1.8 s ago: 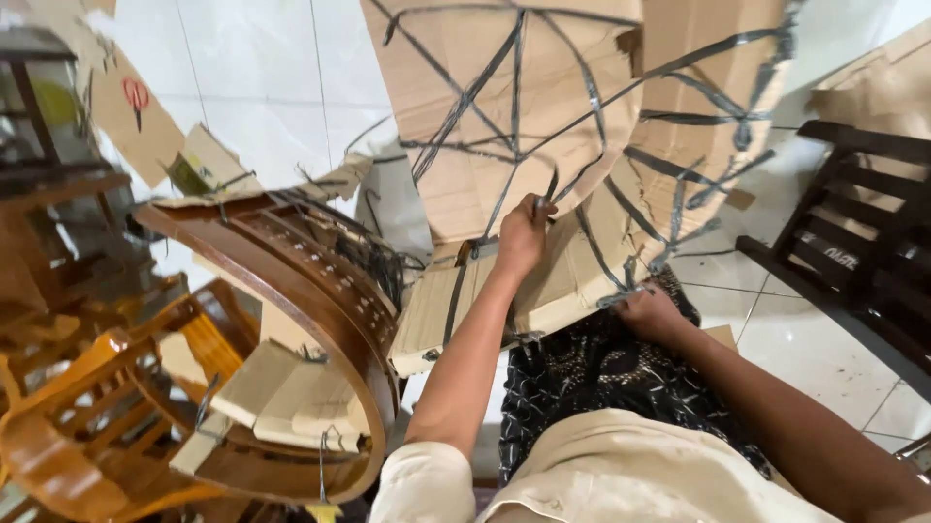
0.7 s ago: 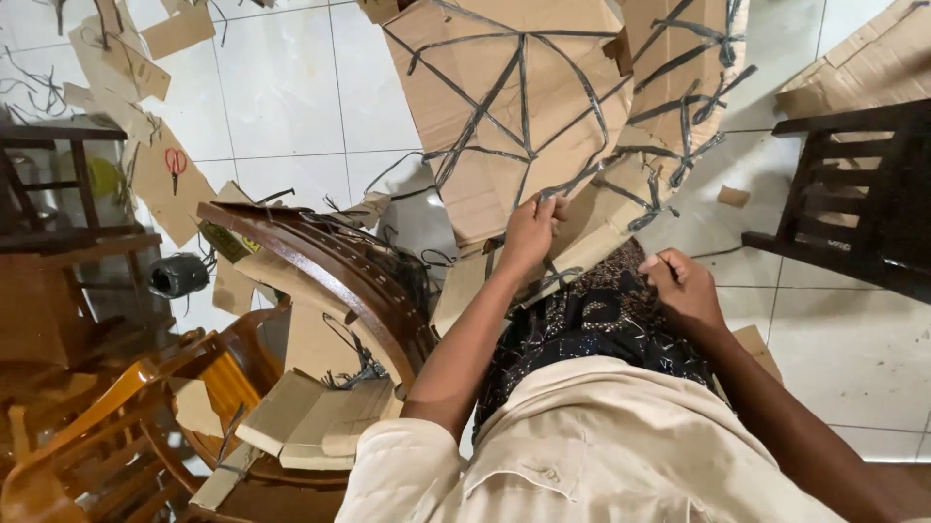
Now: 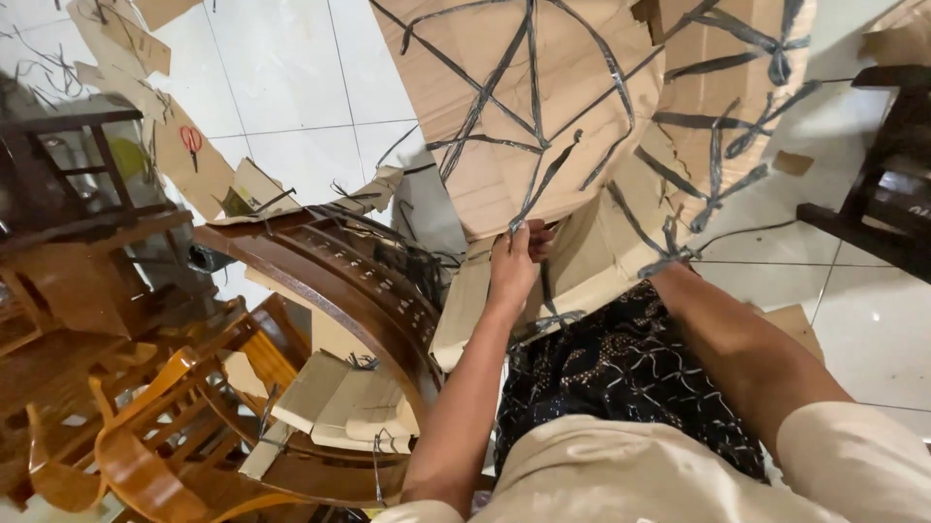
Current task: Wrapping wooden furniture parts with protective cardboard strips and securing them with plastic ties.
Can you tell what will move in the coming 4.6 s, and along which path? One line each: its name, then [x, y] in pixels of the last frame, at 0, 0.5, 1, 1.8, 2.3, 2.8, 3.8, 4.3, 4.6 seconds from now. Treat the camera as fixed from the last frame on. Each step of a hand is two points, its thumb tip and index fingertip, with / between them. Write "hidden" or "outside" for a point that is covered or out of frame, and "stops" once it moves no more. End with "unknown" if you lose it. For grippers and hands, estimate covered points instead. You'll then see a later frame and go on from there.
black plastic tie: [527, 212] [530, 230] [618, 277] [615, 310] [619, 318] [619, 310] [606, 305] [596, 288] [592, 309]
left hand: [524, 225]/[545, 225] [534, 226]/[549, 241] [599, 288]/[595, 278] [602, 325]/[598, 321] [608, 306]/[609, 300] [606, 309]/[608, 303] [608, 295]/[603, 303] [604, 278]/[607, 280] [590, 301]/[586, 292]
right hand: [617, 253]/[619, 254] [614, 283]/[622, 283] [626, 318]/[639, 310] [605, 323]/[606, 310] [667, 350]/[652, 335] [675, 350]/[667, 315] [595, 309]/[606, 292] [599, 306]/[597, 296] [602, 323]/[596, 319]

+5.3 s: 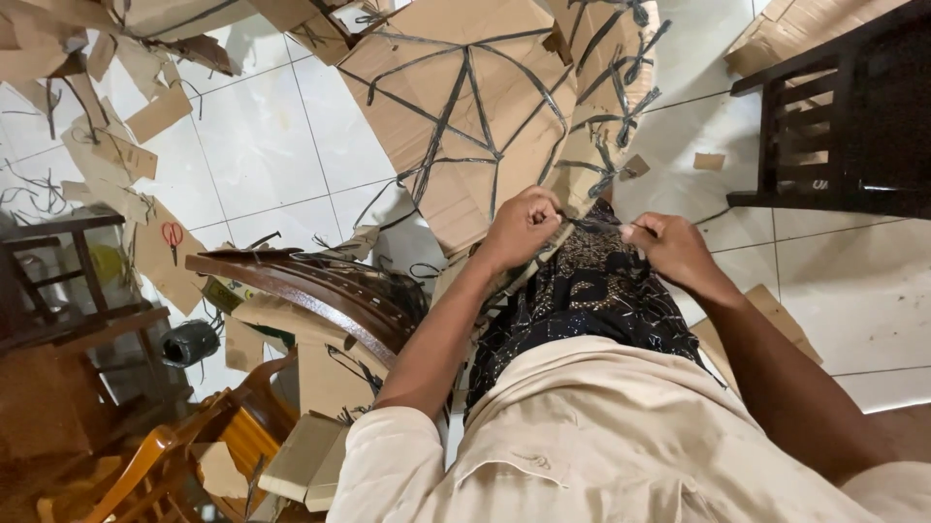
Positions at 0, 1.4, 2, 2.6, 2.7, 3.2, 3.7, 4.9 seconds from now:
black plastic tie: [585, 222] [556, 202] [569, 190] [573, 190] [573, 193] [577, 198] [574, 205] [584, 219]
left hand: [563, 225]/[554, 231] [572, 211]/[573, 213] [578, 200]/[573, 206] [576, 221]/[570, 185] [576, 219]/[572, 185] [569, 216]/[568, 206] [575, 221]/[568, 217] [482, 204]/[482, 209]
right hand: [627, 232]/[628, 241] [586, 213]/[574, 208] [580, 216]/[580, 207] [579, 209]/[573, 200] [583, 211]/[577, 204] [586, 219]/[584, 216] [582, 216]/[578, 214] [686, 234]/[683, 233]

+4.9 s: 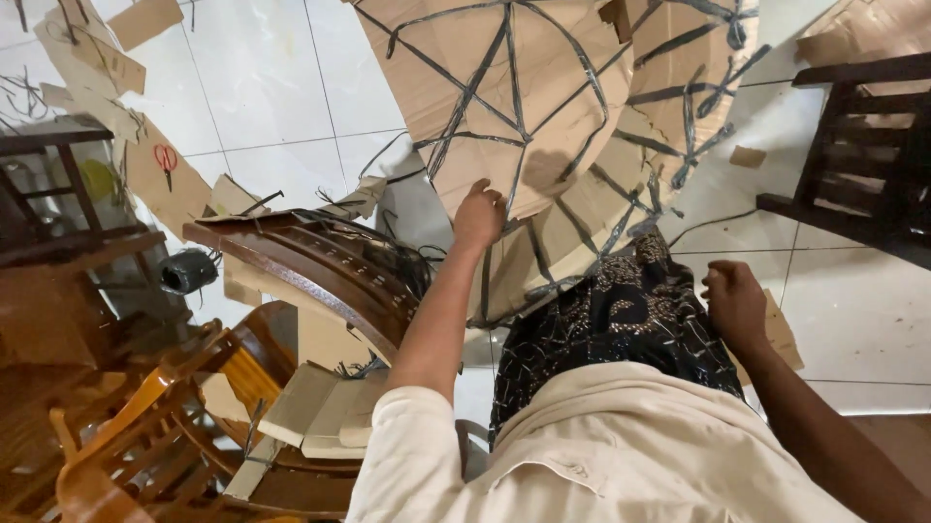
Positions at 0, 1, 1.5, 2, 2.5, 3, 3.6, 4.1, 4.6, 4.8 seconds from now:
black plastic tie: [468, 135] [512, 150] [609, 177] [531, 118] [462, 255] [504, 280] [483, 192] [499, 213] [519, 193] [510, 189]
left hand: [500, 198]/[500, 200] [555, 153]/[558, 136] [576, 212]/[576, 156] [411, 198]/[427, 219] [376, 207]/[401, 214] [497, 275]/[494, 255] [472, 200]/[486, 205] [536, 212]/[535, 218] [539, 212]/[542, 217] [530, 214]/[526, 224]
right hand: [712, 271]/[709, 265] [731, 189]/[726, 174] [612, 144]/[592, 176] [839, 47]/[809, 27] [523, 275]/[518, 282] [534, 278]/[535, 285] [679, 246]/[661, 257] [656, 265]/[647, 272] [612, 249]/[607, 246] [614, 254]/[605, 249]

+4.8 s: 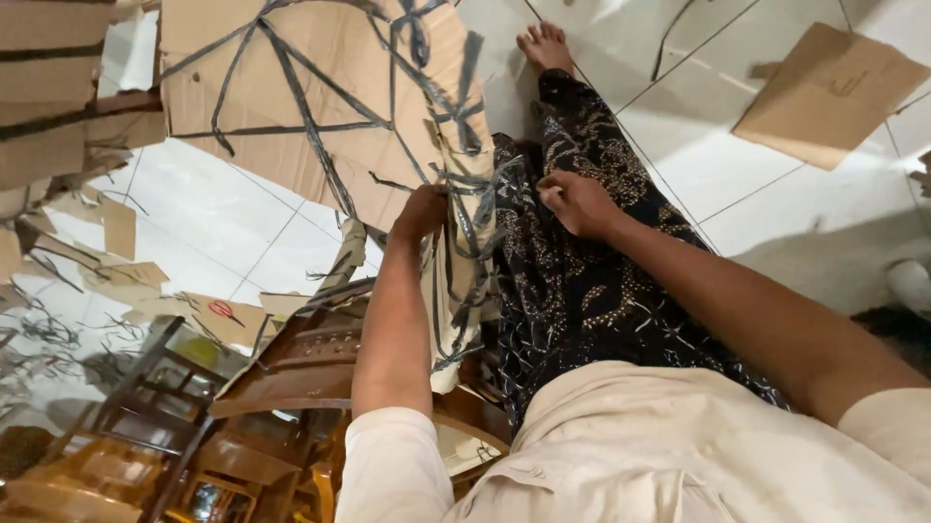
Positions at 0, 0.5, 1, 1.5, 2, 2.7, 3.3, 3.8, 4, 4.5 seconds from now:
black plastic tie: [415, 189] [427, 189] [414, 245] [403, 222] [429, 317] [462, 270] [441, 309] [440, 288] stops
left hand: [446, 203]/[454, 210] [441, 210]/[444, 205] [396, 268]/[396, 273] [372, 247]/[380, 258] [380, 321]/[393, 322] [469, 272]/[469, 257] [470, 300]/[470, 310] [420, 289]/[438, 301] [420, 270]/[429, 290] [421, 272]/[440, 296]
right hand: [546, 190]/[538, 184] [492, 235]/[490, 228] [523, 270]/[537, 260] [531, 245]/[545, 234] [498, 287]/[486, 263] [459, 290]/[463, 292] [438, 325]/[428, 307] [470, 293]/[447, 265] [455, 290]/[434, 274] [453, 295]/[458, 283]

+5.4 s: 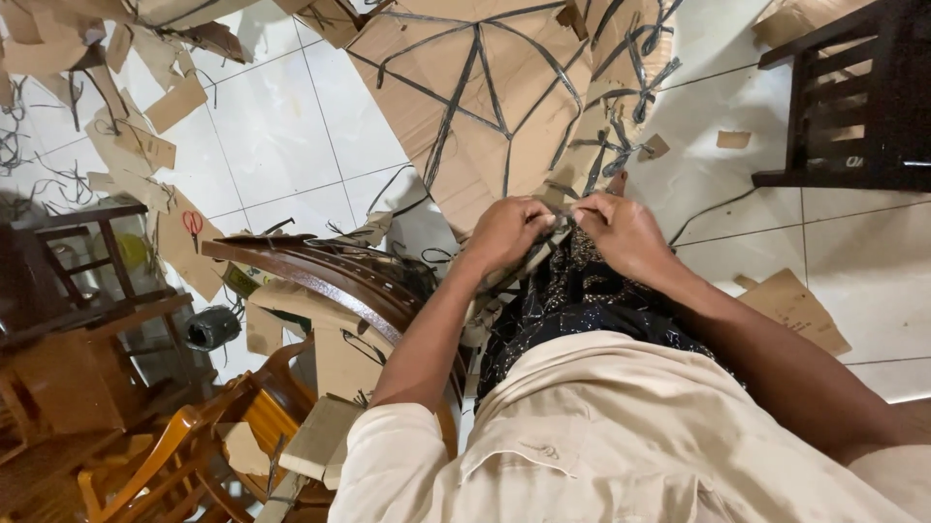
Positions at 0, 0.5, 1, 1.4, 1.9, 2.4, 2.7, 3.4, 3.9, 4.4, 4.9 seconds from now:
black plastic tie: [563, 218] [582, 226] [557, 192] [555, 193] [555, 194] [559, 184] [552, 186] [566, 204] [560, 204] [576, 210] [565, 203]
left hand: [552, 225]/[552, 227] [555, 204]/[555, 217] [576, 212]/[571, 216] [567, 205]/[563, 207] [567, 195]/[561, 202] [555, 192]/[554, 194] [565, 216]/[544, 183] [551, 210]/[550, 209] [560, 220]/[548, 223] [541, 231]/[533, 232] [524, 225]/[517, 207]
right hand: [581, 224]/[573, 219] [632, 259]/[628, 266] [576, 169]/[559, 188] [576, 198]/[580, 203] [574, 202]/[576, 206] [564, 205]/[562, 197] [565, 207]/[567, 210] [564, 227]/[560, 224] [564, 220]/[560, 218] [597, 198]/[604, 201] [515, 65]/[514, 62]

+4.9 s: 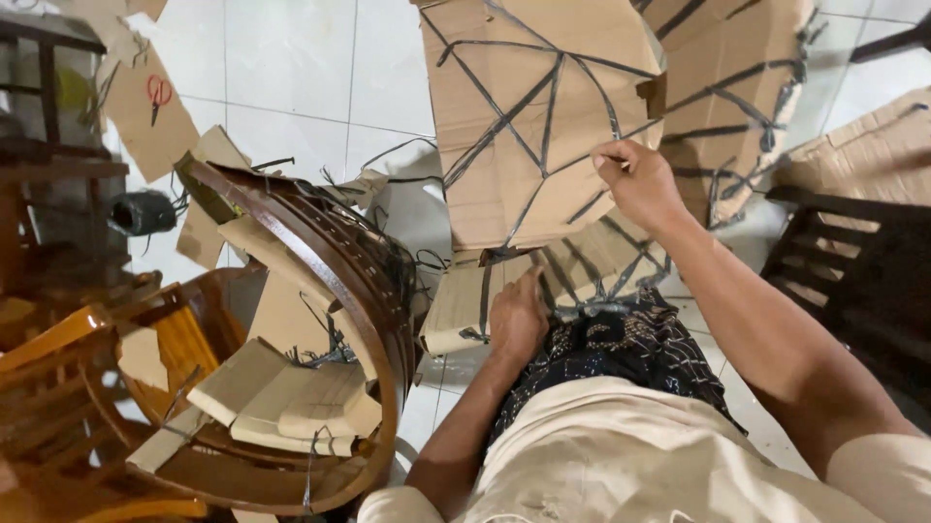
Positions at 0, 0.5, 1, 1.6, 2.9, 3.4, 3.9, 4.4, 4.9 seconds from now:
black plastic tie: [594, 80] [609, 108] [577, 108] [577, 262] [714, 105] [711, 123] [637, 138] [493, 306] [514, 194]
left hand: [536, 294]/[536, 275] [521, 290]/[526, 268] [523, 294]/[518, 276] [591, 281]/[575, 248] [483, 289]/[491, 322] [504, 309]/[508, 316] [483, 312]/[497, 320] [460, 355]/[468, 358] [489, 364]/[501, 363]
right hand: [600, 161]/[598, 153] [587, 147]/[594, 136] [574, 135]/[574, 133] [609, 280]/[593, 272] unknown

